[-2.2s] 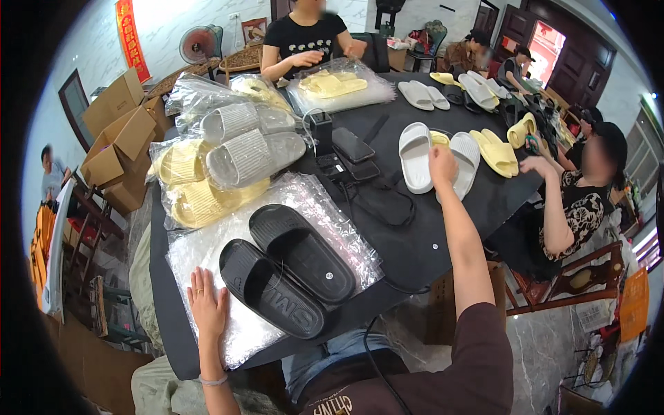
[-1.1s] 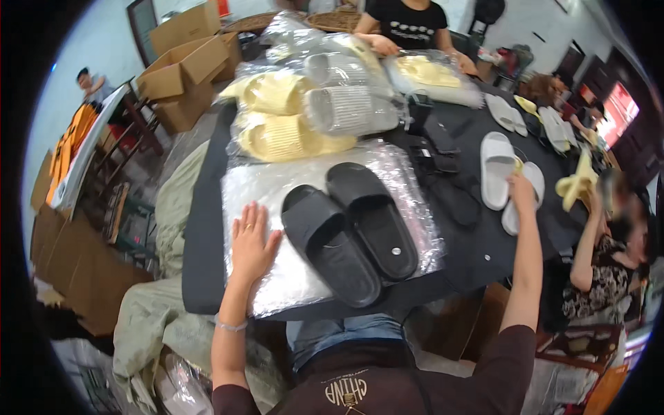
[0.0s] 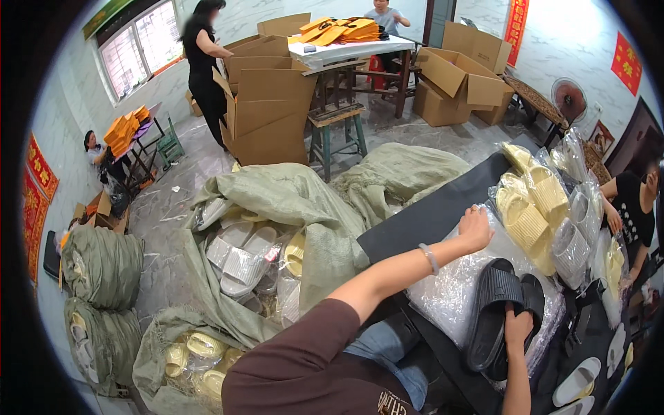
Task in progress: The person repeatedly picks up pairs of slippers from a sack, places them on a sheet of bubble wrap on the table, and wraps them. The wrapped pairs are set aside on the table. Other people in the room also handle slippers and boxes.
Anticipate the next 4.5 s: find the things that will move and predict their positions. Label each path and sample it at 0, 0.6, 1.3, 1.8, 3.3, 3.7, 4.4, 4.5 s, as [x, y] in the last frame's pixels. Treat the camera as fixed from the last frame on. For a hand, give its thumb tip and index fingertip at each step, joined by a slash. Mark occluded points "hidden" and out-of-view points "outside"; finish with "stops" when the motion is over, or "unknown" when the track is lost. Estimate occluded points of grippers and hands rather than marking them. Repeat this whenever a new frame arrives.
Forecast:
pair of black slippers: [504, 314] [503, 313] [504, 312] [483, 282] stops
left hand: [491, 231]/[482, 211] [480, 212]/[476, 211] [491, 253]/[494, 235] [475, 242]/[486, 227] unknown
right hand: [508, 305]/[525, 304] [508, 307]/[523, 305] [511, 306]/[525, 302] [488, 270]/[499, 276] [494, 274]/[504, 287] stops

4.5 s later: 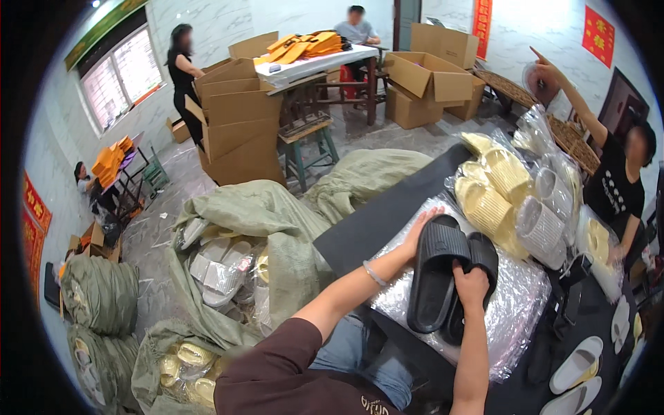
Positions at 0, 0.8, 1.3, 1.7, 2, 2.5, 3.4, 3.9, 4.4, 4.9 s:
pair of black slippers: [451, 274] [474, 291] [503, 326] [588, 342] [606, 365] [595, 360] stops
left hand: [440, 238]/[447, 215] [449, 240]/[447, 215] [447, 239]/[446, 216] [442, 238]/[442, 214] [449, 240]/[446, 216] [450, 241]/[448, 216] [439, 239]/[442, 215] [434, 218]/[440, 209] [244, 286]/[233, 285] [278, 269]/[271, 275]
right hand: [455, 262]/[468, 276] [476, 281]/[483, 292] [504, 312]/[510, 324] [590, 341]/[596, 347] [623, 336]/[629, 337] [478, 232]/[478, 229] [473, 245]/[472, 242] [478, 245]/[478, 242] stops

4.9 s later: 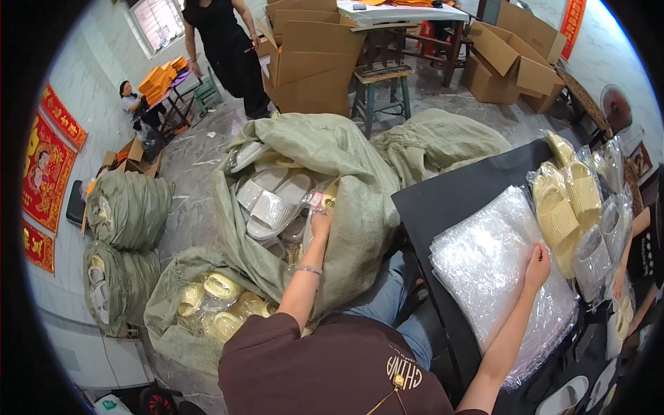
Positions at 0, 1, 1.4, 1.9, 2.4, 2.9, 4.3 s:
pair of yellow slippers: [329, 197] [382, 136] [533, 278] [521, 292] [522, 292] [519, 291] [531, 312]
clear plastic bag with red label: [323, 203] [385, 131] [528, 280] [518, 290] [513, 289] [515, 287] [506, 282]
left hand: [337, 209]/[326, 213] [281, 130]/[294, 123] [508, 207]/[508, 214] [502, 224]/[496, 206] [486, 234]/[500, 218] [482, 255]/[494, 231] [510, 230]/[513, 206]
right hand: [540, 250]/[540, 245] [541, 250]/[540, 248] [562, 267]/[547, 260] [579, 321]/[571, 314] [573, 333]/[569, 324] [513, 295]/[521, 273] [536, 307]/[541, 311]

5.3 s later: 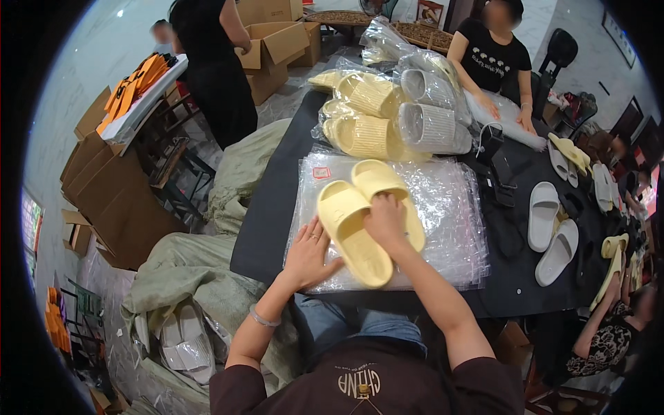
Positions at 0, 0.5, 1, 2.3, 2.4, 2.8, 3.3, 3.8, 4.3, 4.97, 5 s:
pair of yellow slippers: [370, 219] [438, 219] stops
clear plastic bag with red label: [392, 221] [375, 218] [373, 218] [378, 223] stops
left hand: [343, 258]/[331, 223] [342, 259]/[328, 221] [363, 192]/[347, 166] [361, 193]/[343, 171] unknown
right hand: [368, 212]/[373, 207] [439, 210]/[447, 206] [441, 209]/[450, 200] stops

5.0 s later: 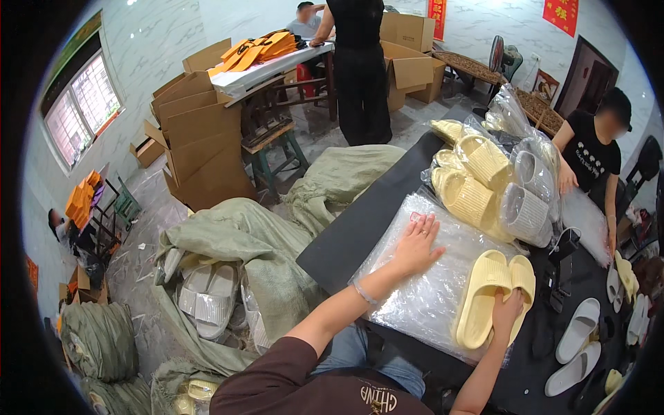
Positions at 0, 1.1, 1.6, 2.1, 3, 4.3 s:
pair of yellow slippers: [496, 297] [505, 301] [459, 288] [590, 316] [607, 347] hidden
left hand: [442, 248]/[435, 221] [440, 248]/[434, 221] [428, 242]/[431, 219] [429, 240]/[428, 219] [440, 244]/[438, 220] [430, 221]/[431, 212]
right hand: [499, 294]/[513, 285] [507, 295]/[517, 291] [450, 281]/[458, 274] [594, 313]/[600, 315] [525, 299]/[532, 283] [504, 258]/[510, 252]

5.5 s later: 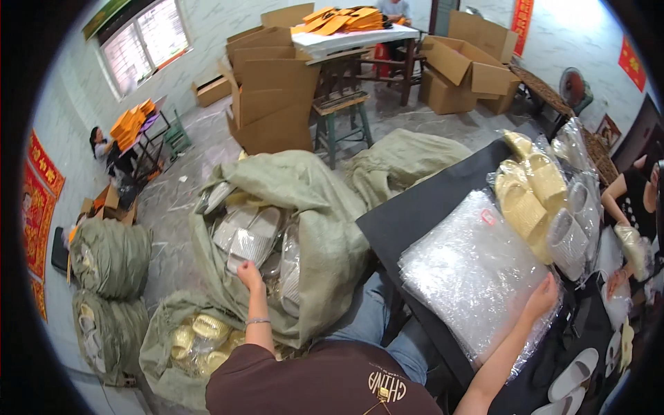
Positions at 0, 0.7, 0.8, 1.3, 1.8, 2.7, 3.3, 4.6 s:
pair of ribbed light grey slippers: [247, 239] [246, 228] [238, 221] [377, 107] [496, 278] [488, 271] [538, 290] [490, 311]
clear plastic bag with red label: [249, 241] [247, 229] [239, 222] [408, 111] [504, 290] [501, 283] [500, 283] [486, 272]
left hand: [249, 257]/[246, 261] [228, 246]/[230, 245] [221, 241]/[221, 239] [273, 194]/[289, 169] [449, 263]/[448, 246] [441, 242]/[446, 229] [433, 250]/[436, 237] [486, 200]/[469, 209]
right hand: [548, 280]/[551, 274] [551, 281]/[554, 275] [553, 278]/[555, 273] [561, 257]/[549, 247] [562, 312]/[560, 300] [496, 281]/[498, 261] [551, 305]/[549, 277] [490, 317]/[502, 298]

